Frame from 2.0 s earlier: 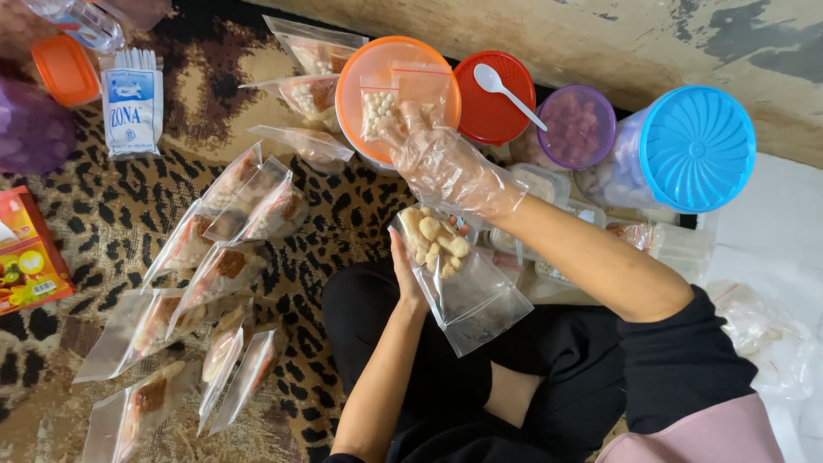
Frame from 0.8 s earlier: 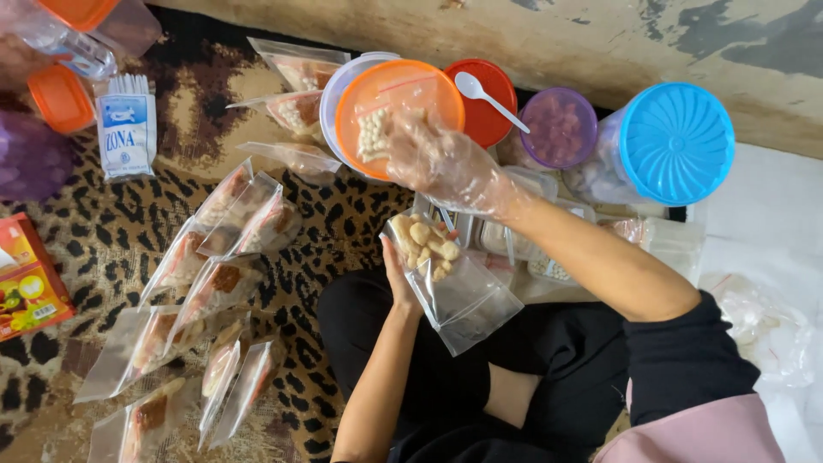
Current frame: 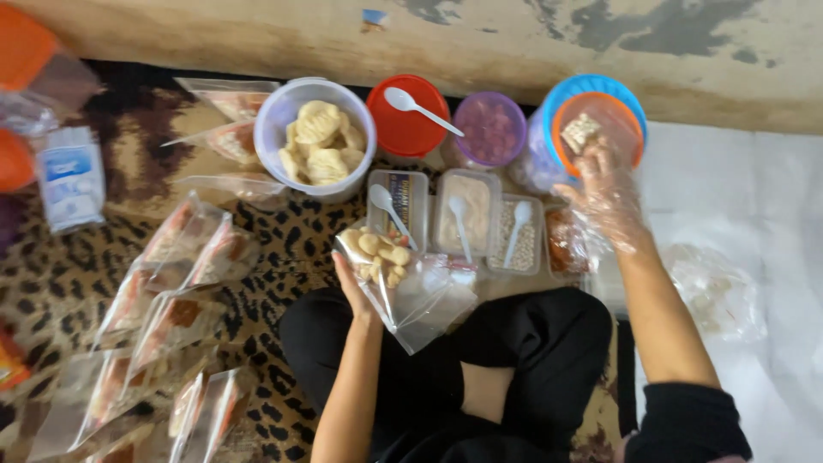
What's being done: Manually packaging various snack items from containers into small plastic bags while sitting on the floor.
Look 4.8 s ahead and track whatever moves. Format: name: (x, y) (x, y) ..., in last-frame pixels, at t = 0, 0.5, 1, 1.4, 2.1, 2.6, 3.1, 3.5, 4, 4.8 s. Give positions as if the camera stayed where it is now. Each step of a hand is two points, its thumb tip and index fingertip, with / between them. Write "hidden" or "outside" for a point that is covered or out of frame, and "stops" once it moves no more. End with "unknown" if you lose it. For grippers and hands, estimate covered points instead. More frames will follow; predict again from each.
clear zip bag of pale crackers: (396, 279) (399, 276) (398, 271) (390, 280) (426, 324) (414, 325) (420, 325) (427, 333) (432, 330) (434, 334)
large dumpling-shaped cracker: (318, 121) (318, 121) (313, 127) (468, 279) (484, 384) (461, 391) (456, 360) (436, 345) (439, 334) (429, 321)
small sachet of golden-brown snacks: (521, 145) (598, 150) stops
left hand: (333, 250)/(374, 226) (333, 248)/(378, 226) (331, 249)/(374, 224) (331, 257)/(370, 231) (373, 300)/(406, 277) (364, 303)/(391, 275) (376, 302)/(397, 271) (380, 308)/(410, 276) (389, 310)/(418, 279) (385, 311)/(425, 275)
right hand: (556, 191)/(578, 164) (375, 152)/(367, 134) (317, 133)/(315, 121) (490, 282)/(484, 273) (492, 411)/(495, 396) (486, 403)/(484, 390) (474, 383)/(467, 346) (447, 361)/(446, 349) (452, 361)/(457, 357) (458, 395)/(451, 361)

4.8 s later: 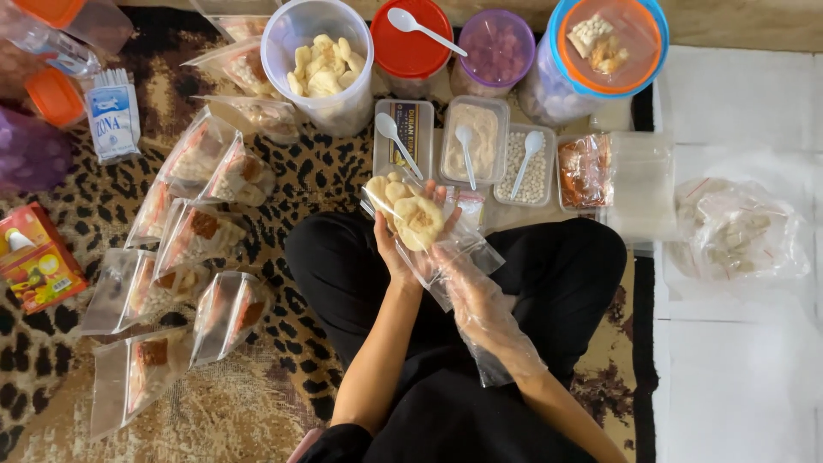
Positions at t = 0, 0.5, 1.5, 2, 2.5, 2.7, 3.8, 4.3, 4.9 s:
round orange lid: (610, 42) (610, 42) (610, 42) (605, 42) (559, 35) (426, 30) (308, 49) stops
clear zip bag of pale crackers: (419, 226) (420, 217) (417, 211) (395, 192) (402, 190) (403, 191) (390, 183) (388, 190) (439, 204)
large dumpling-shaped cracker: (419, 223) (417, 209) (411, 200) (386, 183) (395, 186) (395, 186) (388, 179) (382, 182) hidden
small sachet of white balls: (589, 33) (589, 33) (589, 33) (589, 33) (532, 32) (396, 37) (292, 59) stops
small sachet of golden-brown snacks: (607, 57) (607, 57) (607, 57) (607, 57) (555, 46) (422, 42) (324, 54) stops
left hand: (372, 203)/(416, 179) (390, 205)/(425, 185) (379, 186)/(414, 176) (359, 174)/(391, 168) (360, 174)/(394, 166) (361, 177)/(393, 168) (359, 171)/(386, 161) (349, 174)/(387, 165) (396, 206)/(460, 210)
right hand: (440, 281)/(432, 245) (463, 285)/(425, 254) (445, 270)/(442, 257) (574, 91)/(581, 71) (526, 85)/(525, 66) (422, 93)/(414, 84) (297, 98)/outside (399, 201)/(399, 185) (498, 227)/(492, 226)

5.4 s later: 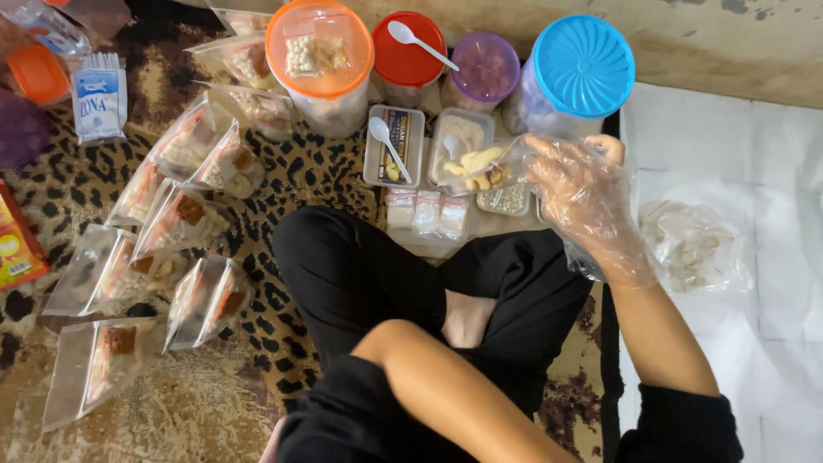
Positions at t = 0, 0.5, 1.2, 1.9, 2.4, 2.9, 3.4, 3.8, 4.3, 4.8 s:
clear zip bag of pale crackers: (491, 163) (474, 160) (474, 220) (422, 188) (425, 180) (425, 178) (440, 216) (462, 245) (465, 253) (462, 254)
small sachet of golden-brown snacks: (333, 54) (333, 54) (333, 54) (333, 54) (328, 52) (340, 28) (487, 119) (509, 173) (503, 201) (467, 228)
right hand: (536, 162)/(533, 171) (551, 157)/(514, 165) (517, 192)/(502, 185) (382, 44)/(375, 30) (334, 80)/(305, 12) (340, 54)/(341, 40) (473, 140)/(473, 112) (497, 183)/(503, 167) (501, 207)/(500, 193) (478, 219)/(483, 208)

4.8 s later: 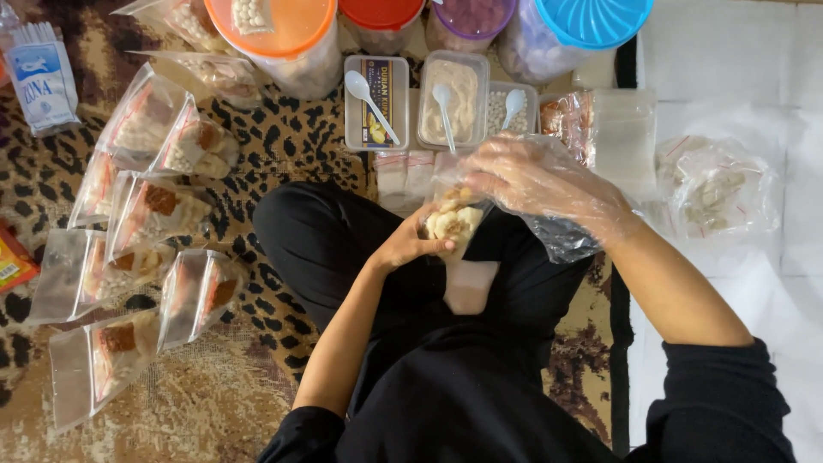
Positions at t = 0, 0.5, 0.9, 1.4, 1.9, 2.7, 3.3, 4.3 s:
small sachet of golden-brown snacks: (457, 195) (458, 192) (455, 205) (455, 200) (447, 207) (441, 206) (441, 217) hidden
left hand: (460, 246)/(457, 204) (455, 246)/(456, 207) (455, 257)/(462, 217) (456, 254)/(462, 209) (460, 256)/(461, 209) (455, 250)/(459, 200) (457, 254)/(460, 224) (458, 251)/(461, 215)
right hand: (468, 186)/(474, 171) (483, 182)/(484, 174) (456, 209)/(455, 208) (479, 206)/(481, 197) (468, 218)/(467, 213) (456, 202)/(442, 192) (461, 216)/(433, 210) (442, 212)/(437, 208)

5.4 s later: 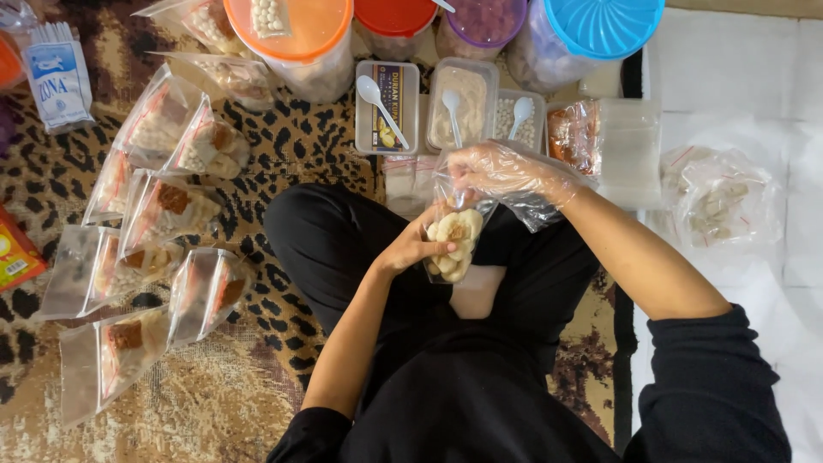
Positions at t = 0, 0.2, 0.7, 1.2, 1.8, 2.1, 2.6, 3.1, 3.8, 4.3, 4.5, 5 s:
clear zip bag of pale crackers: (457, 229) (456, 230) (411, 182) (402, 165) (413, 172) (433, 209) (467, 278) (465, 284) (462, 276) stops
small sachet of white balls: (267, 15) (267, 15) (267, 15) outside (339, 13) (485, 94) (478, 240) (462, 274) (458, 261) (455, 271) (455, 270) (452, 261)
left hand: (463, 252)/(462, 205) (464, 254)/(463, 210) (417, 188)/(410, 158) (416, 166)/(406, 136) (422, 176)/(411, 155) (436, 230)/(435, 201) (476, 297)/(473, 268) (476, 299)/(475, 272) (471, 295)/(473, 257) (468, 302)/(471, 268) (467, 295)/(471, 266) (468, 277)/(469, 260)
right hand: (455, 190)/(461, 188) (452, 187)/(452, 186) outside (257, 17)/outside (331, 10)/outside (483, 94)/(485, 66) (493, 227)/(486, 224) (476, 266)/(457, 269) (478, 246)/(469, 234) (478, 263)/(462, 265) (480, 264)/(466, 265) (462, 238)/(465, 241)

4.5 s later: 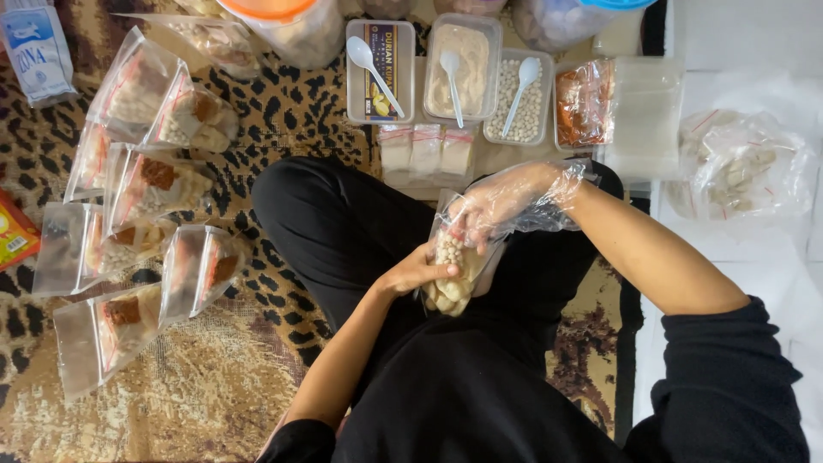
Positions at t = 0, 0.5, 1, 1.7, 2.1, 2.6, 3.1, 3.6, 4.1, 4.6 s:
clear zip bag of pale crackers: (457, 260) (454, 257) (454, 255) (408, 172) (398, 166) (400, 170) (431, 217) (456, 262) (452, 266) (450, 266)
small sachet of white balls: (449, 250) (445, 240) (447, 238) (380, 145) (370, 135) (371, 142) (411, 199) (449, 247) (443, 247) (442, 246)
small sachet of beige powder: outside outside outside outside outside outside (445, 128) (478, 228) (470, 249) (468, 249)
left hand: (462, 275)/(468, 244) (462, 256)/(466, 238) (464, 260)/(465, 237) (401, 159)/(409, 139) (396, 152)/(413, 134) (397, 160)/(412, 136) (431, 224)/(443, 195) (461, 273)/(470, 242) (449, 273)/(464, 238) (443, 270)/(463, 236)
right hand: (474, 243)/(460, 244) (454, 216)/(459, 219) (455, 214)/(452, 226) outside outside outside (449, 128)/(439, 108) (469, 222)/(466, 222) (471, 245)/(469, 240) (468, 243)/(465, 243)

